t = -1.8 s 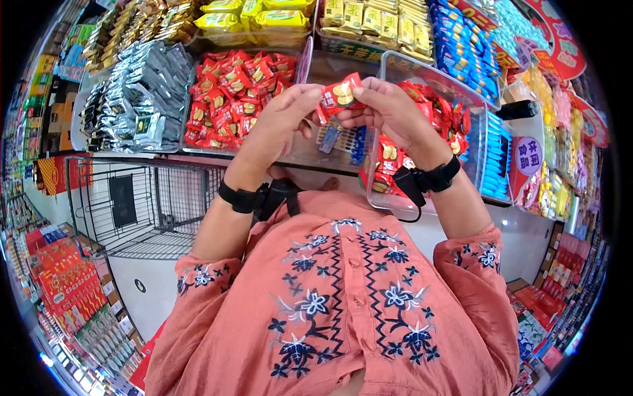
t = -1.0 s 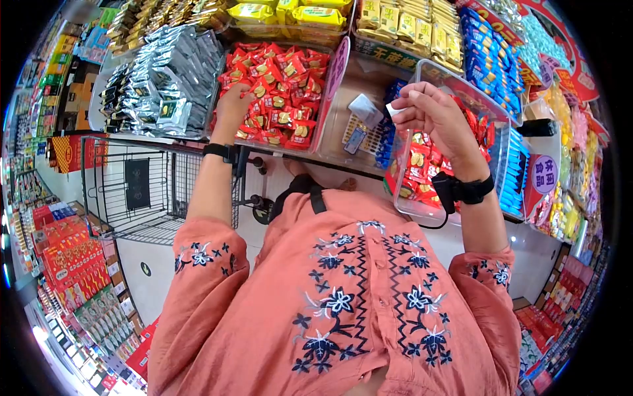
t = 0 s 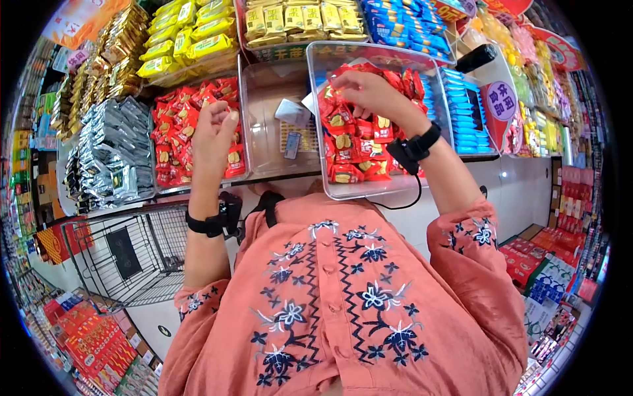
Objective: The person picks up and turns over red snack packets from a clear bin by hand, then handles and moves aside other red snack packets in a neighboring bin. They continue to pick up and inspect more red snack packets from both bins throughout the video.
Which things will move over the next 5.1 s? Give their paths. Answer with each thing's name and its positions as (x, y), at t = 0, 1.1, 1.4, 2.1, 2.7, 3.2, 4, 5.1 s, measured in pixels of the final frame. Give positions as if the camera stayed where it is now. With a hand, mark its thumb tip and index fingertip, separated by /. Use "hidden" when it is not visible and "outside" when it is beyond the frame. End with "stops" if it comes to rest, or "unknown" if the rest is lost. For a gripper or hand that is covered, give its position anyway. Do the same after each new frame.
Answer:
red snack packet: (331, 95) (329, 93) (329, 109) (316, 109) (306, 138) (268, 137) (164, 158) hidden
left hand: (234, 114)/(227, 104) (330, 113)/(324, 85) (319, 104)/(320, 99) (305, 111)/(305, 100) (285, 119)/(287, 117) (266, 138)/(262, 119) (164, 161)/(158, 165) (225, 123)/(218, 123)
right hand: (342, 94)/(336, 89) (360, 90)/(339, 87) (344, 92)/(340, 101) (333, 82)/(331, 92) (295, 118)/(300, 117) (277, 146)/(288, 139) (285, 106)/(283, 107) (375, 69)/(372, 63)

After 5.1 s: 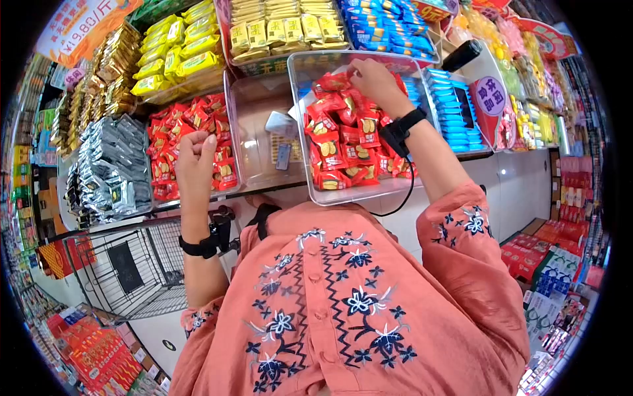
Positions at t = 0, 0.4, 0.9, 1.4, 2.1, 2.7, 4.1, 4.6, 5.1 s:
red snack packet: (336, 81) (356, 74) (298, 96) (300, 115) (231, 131) (161, 189) hidden hidden hidden
red snack packet: hidden hidden hidden hidden hidden hidden (324, 90) (318, 102) (302, 108)
left hand: (212, 137)/(206, 137) (237, 129)/(237, 130) (290, 99)/(307, 94) (290, 111)/(293, 105) (228, 138)/(225, 133) (158, 190)/(154, 185) (256, 137)/(258, 131) (289, 101)/(299, 101) (270, 107)/(283, 108)
right hand: (356, 75)/(353, 70) (372, 66)/(374, 70) (321, 134)/(322, 129) (312, 99)/(311, 104) (282, 108)/(279, 110) (288, 97)/(285, 101) (337, 84)/(342, 87) (341, 92)/(345, 99) (328, 96)/(331, 102)

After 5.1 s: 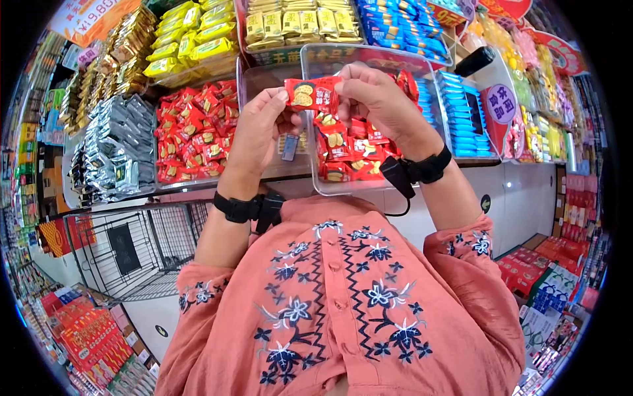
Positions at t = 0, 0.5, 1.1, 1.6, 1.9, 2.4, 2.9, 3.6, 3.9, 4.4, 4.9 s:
red snack packet: (313, 95) (292, 96) (191, 134) (175, 150) (175, 146) hidden hidden hidden hidden hidden hidden
red snack packet: hidden hidden hidden hidden hidden (329, 95) (336, 98) (342, 86) (335, 101) (316, 91) (216, 117)
left hand: (280, 92)/(294, 94) (272, 95)/(288, 91) (187, 138)/(189, 134) (176, 152)/(170, 147) (174, 144)/(168, 136) (176, 144)/(169, 140) (221, 123)/(214, 115) (264, 105)/(267, 101) (307, 94)/(312, 92) (303, 84)/(308, 84) (215, 122)/(214, 112)
right hand: (339, 84)/(341, 90) (316, 95)/(316, 100) (308, 87)/(303, 94) (309, 82)/(305, 90) (315, 82)/(311, 88) (349, 67)/(345, 70) (350, 104)/(337, 86) (360, 75)/(363, 86) (357, 87)/(359, 100) (337, 98)/(334, 112) (329, 92)/(320, 101)

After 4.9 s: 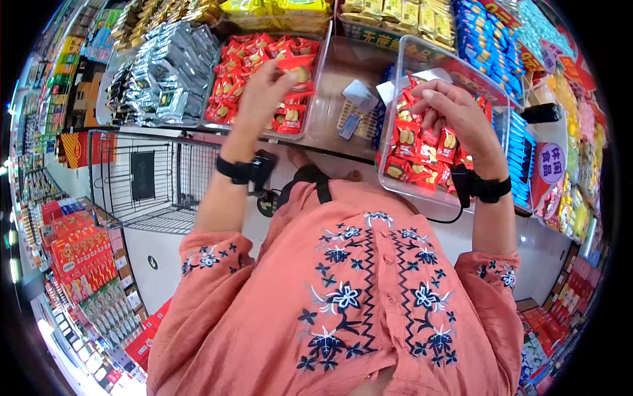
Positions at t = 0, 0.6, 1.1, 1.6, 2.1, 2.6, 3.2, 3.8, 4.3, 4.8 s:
red snack packet: (296, 71) (224, 111) hidden hidden hidden hidden hidden hidden hidden hidden
red snack packet: hidden hidden hidden (416, 99) (437, 95) (434, 107) (431, 84) (398, 80) (257, 67) (265, 68)
left hand: (297, 75)/(296, 65) (220, 111)/(218, 101) (230, 100)/(225, 91) (352, 78)/(352, 71) (392, 79)/(391, 78) (420, 84)/(417, 90) (408, 76)/(413, 86) (389, 76)/(394, 75) (257, 69)/(248, 68) (263, 71)/(259, 63)
right hand: (428, 92)/(414, 96) (421, 83)/(410, 89) (444, 82)/(437, 85) (418, 103)/(419, 109) (454, 91)/(451, 97) (457, 104)/(454, 111) (455, 93)/(452, 100) (416, 107)/(415, 112) (440, 77)/(432, 80) (437, 72)/(429, 80)

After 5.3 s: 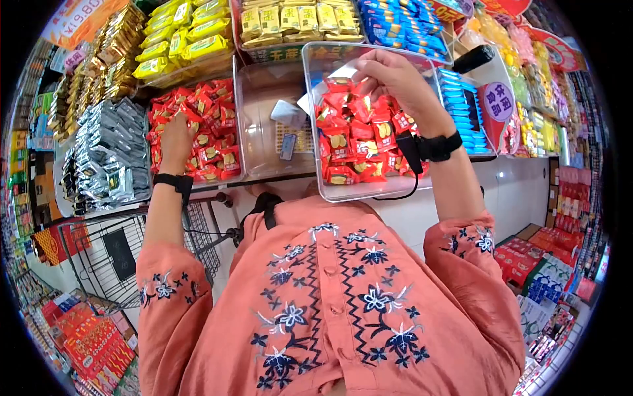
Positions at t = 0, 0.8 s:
left hand: (191, 128)/(184, 122) (246, 120)/(239, 113)
right hand: (362, 63)/(358, 69) (328, 97)/(337, 78)

